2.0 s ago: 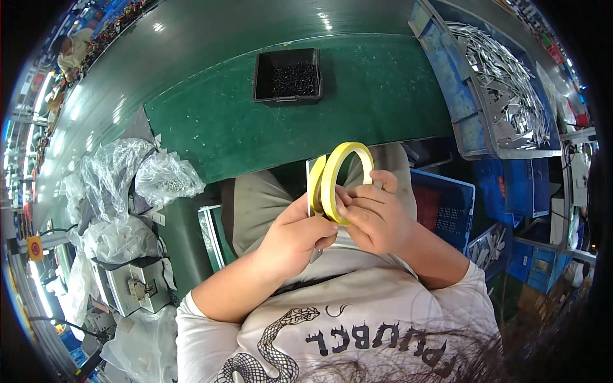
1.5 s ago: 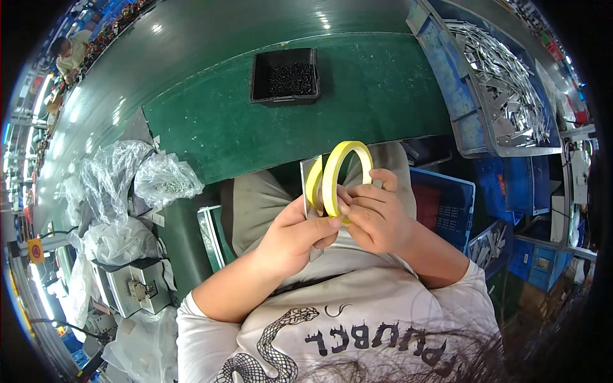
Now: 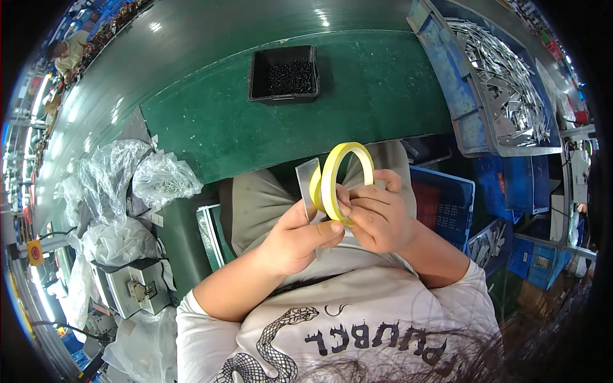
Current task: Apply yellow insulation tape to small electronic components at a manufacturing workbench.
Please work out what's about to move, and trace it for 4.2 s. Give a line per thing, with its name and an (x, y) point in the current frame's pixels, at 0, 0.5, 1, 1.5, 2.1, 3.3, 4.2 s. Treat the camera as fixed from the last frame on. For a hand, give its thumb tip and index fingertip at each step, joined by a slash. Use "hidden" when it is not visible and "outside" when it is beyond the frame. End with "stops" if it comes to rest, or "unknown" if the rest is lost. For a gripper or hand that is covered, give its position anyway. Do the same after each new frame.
yellow tape roll: (347, 182) (348, 183) (349, 185) (351, 184) (348, 189) (348, 186) (362, 181)
flat silver metal plate: (311, 192) (312, 194) (314, 196) (316, 196) (313, 198) (314, 197) (322, 251)
left hand: (338, 229)/(345, 209) (335, 229)/(344, 211) (338, 233)/(347, 216) (338, 233)/(348, 208) (337, 238)/(343, 219) (335, 236)/(340, 214) (324, 213)/(332, 202)

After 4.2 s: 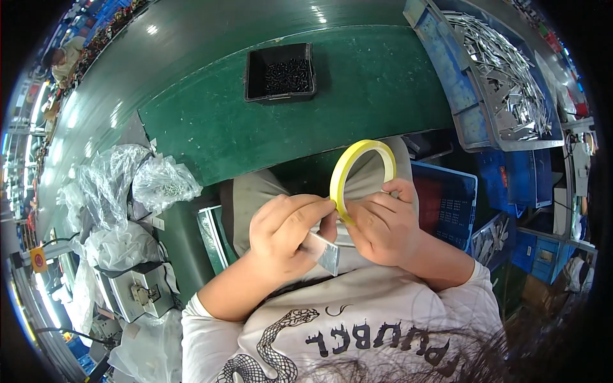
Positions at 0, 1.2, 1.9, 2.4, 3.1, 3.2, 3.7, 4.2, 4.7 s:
yellow tape roll: (362, 179) (359, 185) (365, 177) (361, 183) (354, 189) (340, 211) (351, 221) (357, 216) (363, 195)
flat silver metal plate: (322, 252) (337, 251) (333, 251) (339, 252) (315, 202) (312, 196) (322, 209) (321, 208) (320, 196)
left hand: (324, 213)/(331, 203) (326, 219)/(321, 213) (317, 210)/(329, 195) (316, 214)/(325, 207) (314, 216)/(314, 213) (319, 218)/(317, 217) (323, 233)/(325, 228) (327, 229)/(326, 226) (319, 192)/(333, 211)
right hand: (351, 218)/(342, 201) (351, 225)/(339, 206) (354, 216)/(342, 195) (349, 221)/(339, 202) (345, 216)/(335, 193) (345, 221)/(333, 204) (350, 226)/(340, 224) (350, 225)/(343, 223) (355, 199)/(352, 194)

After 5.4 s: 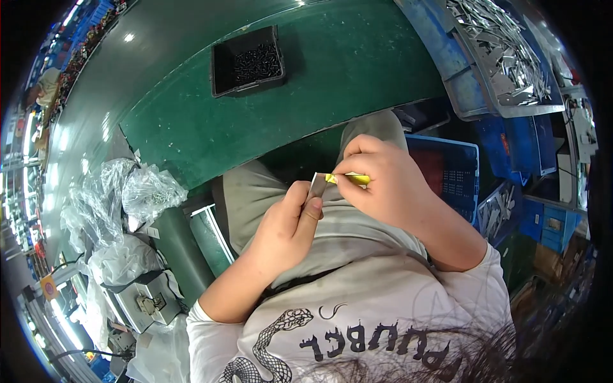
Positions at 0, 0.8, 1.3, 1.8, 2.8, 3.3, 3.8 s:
yellow tape roll: (356, 179) (356, 188) (350, 186) (340, 181) (344, 178) (343, 181) (336, 182)
flat silver metal plate: (316, 191) (316, 191) (314, 191) (307, 193) (316, 202) (314, 210) (311, 211)
left hand: (317, 203)/(315, 201) (329, 196)/(317, 194) (327, 191)/(312, 196) (313, 192)/(311, 207) (327, 214)/(304, 199) (323, 221)/(304, 202) (320, 222)/(302, 204)
right hand: (345, 179)/(344, 175) (340, 189)/(343, 184) (342, 192)/(341, 186) (335, 200)/(330, 190) (340, 205)/(362, 204) (332, 208)/(364, 207) (325, 211)/(359, 208)

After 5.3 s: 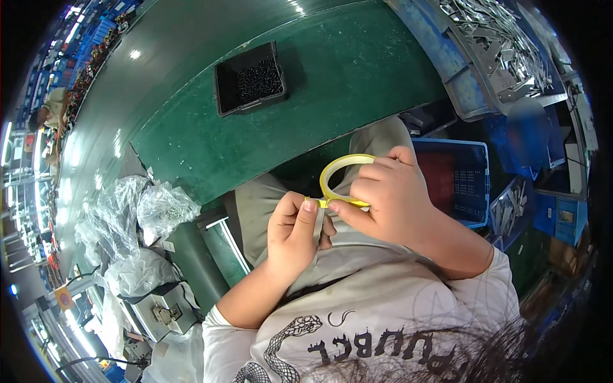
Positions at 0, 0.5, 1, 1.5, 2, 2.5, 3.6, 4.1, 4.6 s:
yellow tape roll: (351, 181) (360, 179) (361, 177) (365, 181) (364, 182) (363, 180) (359, 176) (358, 172) (356, 170)
flat silver metal plate: (319, 216) (321, 208) (322, 213) (324, 207) (322, 214) (322, 215) (322, 206) (322, 197) (325, 202)
left hand: (307, 200)/(315, 212) (310, 194)/(315, 205) (307, 199)/(314, 208) (308, 198)/(313, 205) (307, 202)/(312, 208) (304, 204)/(311, 207) (336, 212)/(330, 204) (336, 206)/(319, 194) (337, 216)/(327, 197)
right hand: (336, 207)/(369, 206) (339, 206)/(373, 211) (340, 203)/(375, 207) (343, 207)/(379, 213) (342, 207)/(380, 214) (342, 206)/(379, 213) (343, 199)/(374, 198) stops

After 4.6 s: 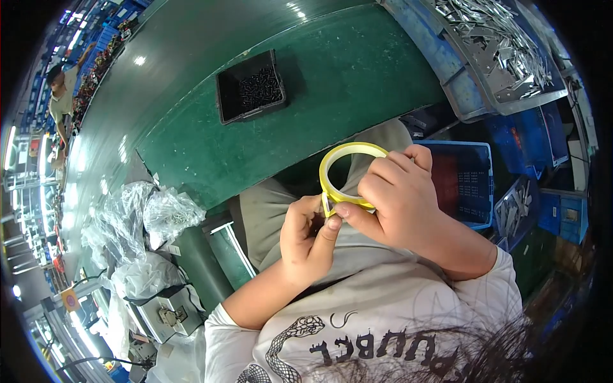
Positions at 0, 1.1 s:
left hand: (337, 220)/(327, 201) (333, 217)/(339, 207)

